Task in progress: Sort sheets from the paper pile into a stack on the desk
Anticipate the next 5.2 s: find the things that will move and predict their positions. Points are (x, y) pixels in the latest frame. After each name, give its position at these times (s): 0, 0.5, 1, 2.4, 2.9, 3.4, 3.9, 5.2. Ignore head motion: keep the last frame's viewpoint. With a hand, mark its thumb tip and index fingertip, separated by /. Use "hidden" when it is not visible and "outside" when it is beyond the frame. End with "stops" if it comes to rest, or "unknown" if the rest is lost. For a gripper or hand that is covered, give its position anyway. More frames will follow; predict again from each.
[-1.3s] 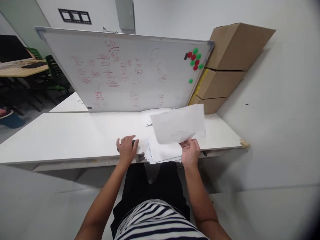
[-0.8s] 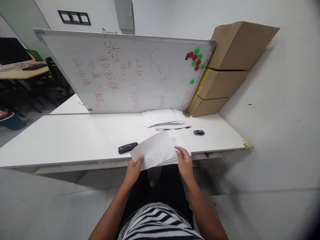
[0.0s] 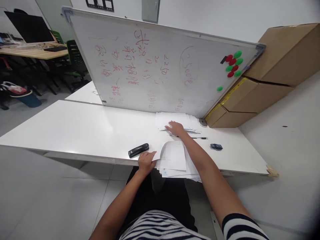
white paper sheets with small writing: (170, 156) (171, 156) (175, 133) (189, 161) (177, 155) (178, 160) (171, 161) (164, 167)
white paper sheet: (179, 121) (177, 121) (217, 128) hidden hidden hidden hidden hidden
left hand: (156, 158)/(156, 152) (156, 157)/(156, 152) (164, 132)/(164, 134) (174, 169)/(171, 155) (165, 155)/(165, 151) (148, 151)/(144, 143) (146, 156)/(145, 150) (158, 147)/(156, 142)
right hand: (167, 127)/(169, 125) (169, 124)/(169, 125) (236, 147)/(230, 144) (202, 167)/(197, 158) (190, 160)/(188, 156) (189, 170)/(187, 167) (181, 171)/(179, 171) (177, 176)/(176, 168)

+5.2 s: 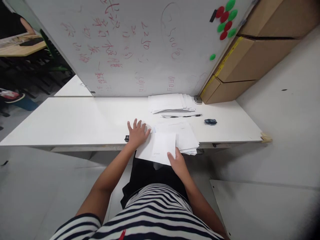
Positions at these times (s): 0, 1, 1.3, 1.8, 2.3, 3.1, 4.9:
black stapler: (131, 138) (137, 133) (138, 133) (137, 130) (135, 123) stops
white paper sheets with small writing: (158, 146) (181, 142) (183, 144) (175, 136) (169, 137) stops
left hand: (150, 129)/(148, 125) (142, 134)/(136, 131) (142, 134)/(136, 131) (140, 131)/(135, 129) (139, 124)/(134, 123) stops
right hand: (168, 153)/(168, 146) (194, 150)/(193, 146) (196, 152)/(195, 147) (187, 144)/(191, 139) (178, 104)/(185, 104) (180, 104)/(179, 105) (227, 113)/(235, 111)

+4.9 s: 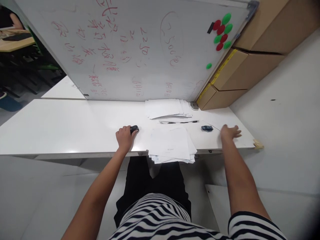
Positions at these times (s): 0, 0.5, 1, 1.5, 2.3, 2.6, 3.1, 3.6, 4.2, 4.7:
white paper sheets with blue print: (165, 109) (165, 109) (162, 111) (186, 119) (176, 132) (175, 135) (175, 140) (185, 149) (170, 158) (169, 152)
left hand: (136, 130)/(131, 128) (136, 130)/(131, 129) (136, 131)/(131, 129) (139, 132)/(134, 125) (164, 138)/(162, 134) (164, 139)/(163, 137) (160, 141)/(150, 129) (171, 147)/(172, 144) (157, 144)/(158, 141) (139, 136)/(136, 133)
right hand: (224, 120)/(231, 119) (162, 115)/(162, 108) (164, 113)/(163, 113) (200, 129)/(196, 130) (192, 141)/(189, 135) (185, 143)/(183, 139) (190, 148)/(187, 144) (177, 168)/(195, 155) (188, 166)/(184, 159) (185, 161)/(182, 157)

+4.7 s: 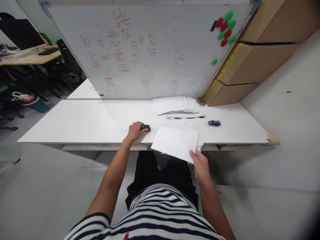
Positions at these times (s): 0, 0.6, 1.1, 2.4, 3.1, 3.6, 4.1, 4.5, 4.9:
white paper sheets with blue print: (175, 143) (165, 145) (164, 145) (180, 144) (190, 108) (170, 102) (180, 134) (174, 138) (174, 138)
left hand: (147, 129)/(145, 127) (149, 133)/(148, 134) (158, 125)/(154, 119) (145, 133)/(141, 127) stops
right hand: (190, 150)/(187, 148) (177, 150)/(175, 148) (177, 150)/(174, 148) (199, 150)/(196, 148) (207, 117)/(206, 117) (178, 101)/(180, 101) (195, 138)/(194, 140) (180, 126)/(183, 119) (164, 112)/(167, 107)

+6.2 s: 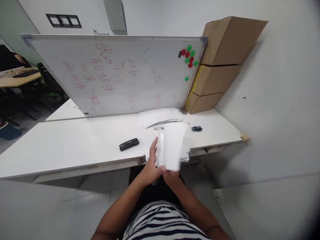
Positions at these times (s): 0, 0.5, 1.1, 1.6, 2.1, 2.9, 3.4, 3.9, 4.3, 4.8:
black stapler: (129, 144) (129, 144) (129, 144) (129, 144) (129, 144) (130, 148) stops
blank white paper sheets: (171, 146) (147, 147) (157, 155) (154, 159) (162, 163) (155, 154) (153, 157) (152, 157) stops
left hand: (162, 168)/(156, 140) (143, 154)/(143, 149) (146, 160)/(149, 155) (157, 170)/(159, 162) (143, 164)/(143, 152) (134, 150)/(133, 146) (135, 151)/(134, 147) (135, 139)/(135, 143) (144, 141)/(140, 134) (136, 155)/(135, 145)

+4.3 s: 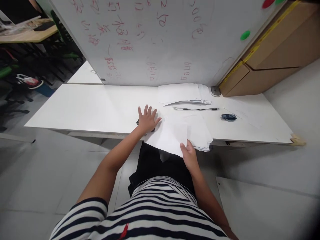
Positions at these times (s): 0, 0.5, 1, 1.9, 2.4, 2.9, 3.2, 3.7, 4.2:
blank white paper sheets: (167, 138) (167, 139) (195, 126) (179, 133) stops
left hand: (160, 119)/(157, 110) (150, 133)/(150, 122) (145, 122)/(141, 116) (145, 122)/(141, 116) (145, 122)/(141, 117) (145, 122)/(141, 117) (145, 122)/(140, 116) (144, 122)/(140, 117) (146, 123)/(137, 114)
right hand: (181, 143)/(180, 137) (178, 145)/(179, 139) (210, 138)/(207, 133) (203, 140)/(212, 134) (177, 100)/(180, 94) (177, 100)/(181, 100) (181, 101)/(180, 96) (178, 99)/(181, 100) (189, 114)/(190, 100)

